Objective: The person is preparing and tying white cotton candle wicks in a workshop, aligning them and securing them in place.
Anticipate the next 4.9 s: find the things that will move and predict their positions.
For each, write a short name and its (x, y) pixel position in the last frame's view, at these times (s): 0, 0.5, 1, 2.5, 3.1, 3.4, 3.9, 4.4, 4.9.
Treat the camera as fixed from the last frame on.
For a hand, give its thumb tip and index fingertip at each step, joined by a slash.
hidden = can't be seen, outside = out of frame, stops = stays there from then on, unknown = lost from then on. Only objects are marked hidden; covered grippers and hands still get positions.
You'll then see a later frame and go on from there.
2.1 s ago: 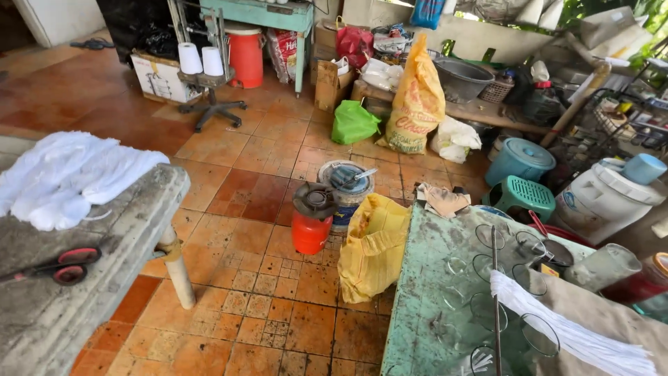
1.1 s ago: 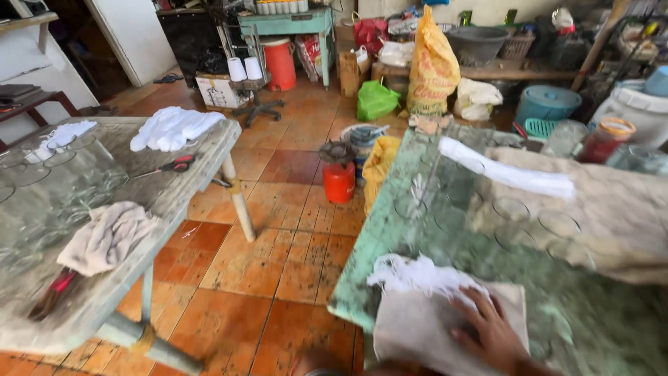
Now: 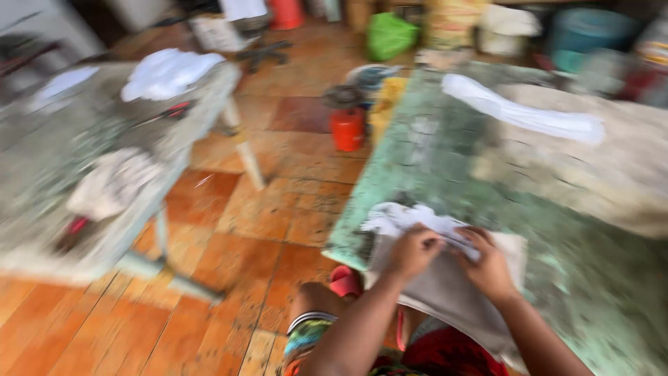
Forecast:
white cotton wick: hidden hidden hidden (403, 330) (450, 322) (498, 308) (511, 317) (503, 308) (487, 311)
left hand: (443, 243)/(440, 240) (430, 250)/(430, 229) (429, 247)/(438, 244) (405, 319)/(408, 320) (440, 333)/(443, 316) (409, 285)/(407, 296) (426, 287)/(430, 282) (414, 274)/(412, 277) (397, 284)/(396, 282)

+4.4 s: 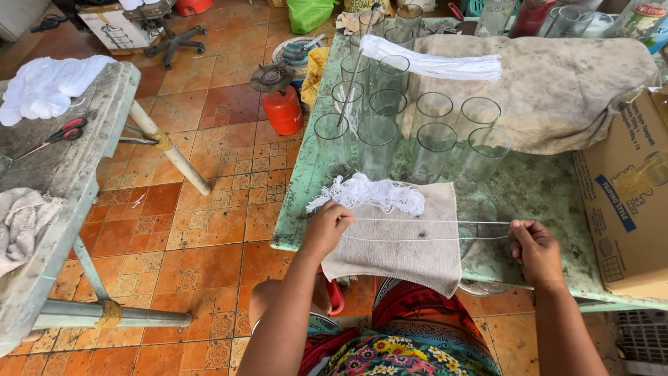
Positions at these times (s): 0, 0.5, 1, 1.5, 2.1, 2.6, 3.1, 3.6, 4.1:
white cotton wick: (430, 229) (420, 236) (423, 215) (397, 240) (399, 247) (399, 245) (398, 245) (398, 243) (399, 262)
left hand: (351, 221)/(350, 224) (340, 234)/(339, 233) (318, 227)/(319, 228) (399, 241)/(407, 230) (397, 250)/(398, 249) (400, 253)/(400, 250) (393, 249)/(393, 248) (395, 248)/(393, 249) (395, 246)/(396, 243)
right hand: (517, 222)/(517, 230) (498, 226)/(498, 234) (525, 215)/(523, 216) (401, 241)/(398, 235) (404, 250)/(399, 246) (395, 253)/(390, 247) (403, 244)/(401, 241) (410, 242)/(408, 246) (394, 295)/(387, 294)

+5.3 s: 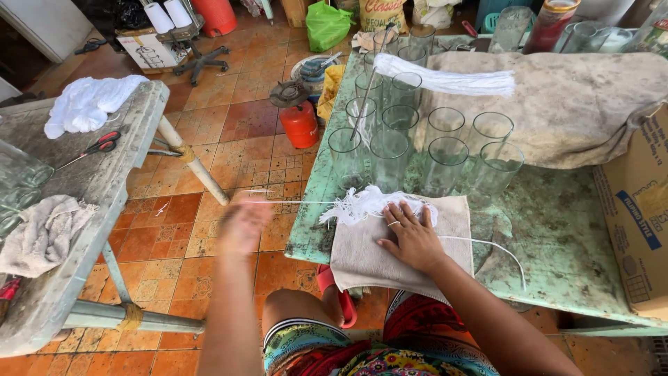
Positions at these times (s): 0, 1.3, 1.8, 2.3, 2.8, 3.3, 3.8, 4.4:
white cotton wick: (482, 242) (452, 275) (484, 273) (488, 274) (496, 283) (499, 281) (503, 279) (455, 250)
white cotton wick: (294, 203) (425, 234) (439, 244) (450, 245) (454, 245) (461, 244) (456, 233) (399, 231)
left hand: (255, 197)/(257, 200) (406, 241)/(405, 240) (361, 231)/(359, 232) (375, 229)/(374, 229) (366, 231)/(365, 232) (368, 238)/(367, 239) (357, 226)/(358, 226) (401, 235)/(403, 226)
right hand: (378, 241)/(384, 211) (452, 231)/(453, 237) (524, 243)/(520, 249) (540, 244)/(539, 239) (561, 240)/(560, 236) (570, 241)/(564, 234) (561, 240)/(580, 234) (404, 233)/(423, 196)

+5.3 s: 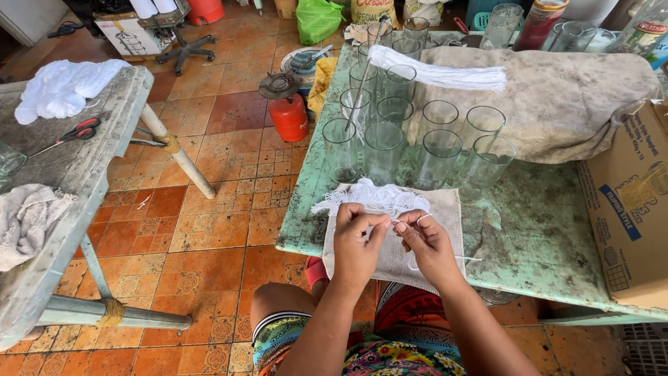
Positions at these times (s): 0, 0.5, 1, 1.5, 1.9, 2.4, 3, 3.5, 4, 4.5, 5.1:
white cotton wick: (438, 258) (419, 263) (421, 263) (488, 237) (527, 264) (501, 261) (501, 260) (504, 262) (494, 263) (478, 261) (479, 265)
white cotton wick: (394, 221) (396, 223) (410, 227) (458, 230) (523, 268) (494, 267) (495, 266) (497, 270) hidden hidden hidden
white cotton wick: hidden hidden hidden hidden hidden hidden (294, 185) (115, 237) (375, 250) (415, 236) (434, 237)
left hand: (388, 220)/(387, 219) (393, 224)/(392, 225) (400, 228)/(399, 227) (390, 238)/(393, 233) (392, 216)/(392, 214) (400, 213)/(395, 213) (251, 188)/(253, 190) (136, 211)/(142, 210) (416, 234)/(417, 231) (336, 222)/(336, 217) (354, 223)/(353, 228)
right hand: (401, 225)/(399, 225) (400, 228)/(399, 226) (430, 216)/(423, 226) (564, 204)/(576, 195) (456, 206)/(459, 210) (408, 229)/(412, 196) (407, 227)/(409, 209) (413, 221)/(421, 211) (406, 241)/(409, 238) (504, 222)/(503, 224) (521, 223)/(523, 236)

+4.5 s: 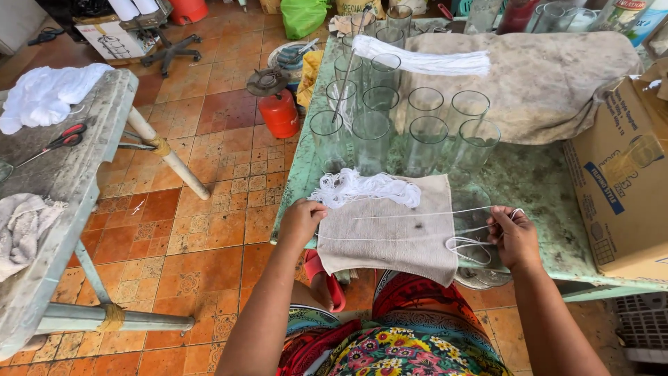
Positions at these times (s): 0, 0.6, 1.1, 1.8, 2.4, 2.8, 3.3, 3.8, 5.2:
white cotton wick: (470, 247) (470, 250) (470, 251) (477, 245) (480, 246) (473, 249) (472, 250) (474, 250) (492, 251)
white cotton wick: (407, 226) (425, 226) (410, 235) (394, 210) (399, 224) (402, 232) (402, 228) (404, 226) (485, 253)
left hand: (328, 216)/(329, 212) (346, 216)/(345, 221) (332, 239)/(332, 238) (304, 224)/(304, 222) (398, 225)/(398, 222) (405, 234)/(404, 233) (398, 230)/(395, 229) (400, 228)/(399, 228) (350, 199)/(351, 199)
right hand: (493, 207)/(493, 209) (510, 207)/(512, 219) (490, 212)/(495, 221) (483, 201)/(491, 189) (402, 223)/(417, 187) (394, 232)/(390, 234) (405, 224)/(400, 225) (414, 219)/(412, 226) (379, 234)/(396, 191)

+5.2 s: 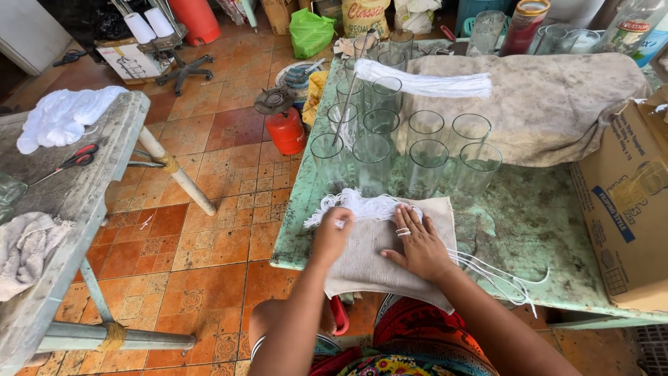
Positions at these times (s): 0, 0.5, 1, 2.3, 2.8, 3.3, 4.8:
white cotton wick: (496, 274) (495, 273) (496, 272) (444, 276) (474, 274) (473, 275) (461, 266)
white cotton wick: (340, 222) (352, 226) (248, 205) (369, 258) (417, 247) (429, 248) (401, 233)
left hand: (350, 219)/(351, 218) (347, 230)/(349, 223) (193, 198)/(183, 202) (393, 235)/(392, 223) (335, 242)/(334, 248) (352, 242)/(350, 247) (401, 236)/(400, 230)
right hand: (380, 254)/(397, 211) (380, 256)/(398, 211) (378, 255)/(397, 206) (394, 242)/(393, 244) (503, 235)/(503, 242) (513, 236)/(510, 235) (404, 234)/(418, 199)

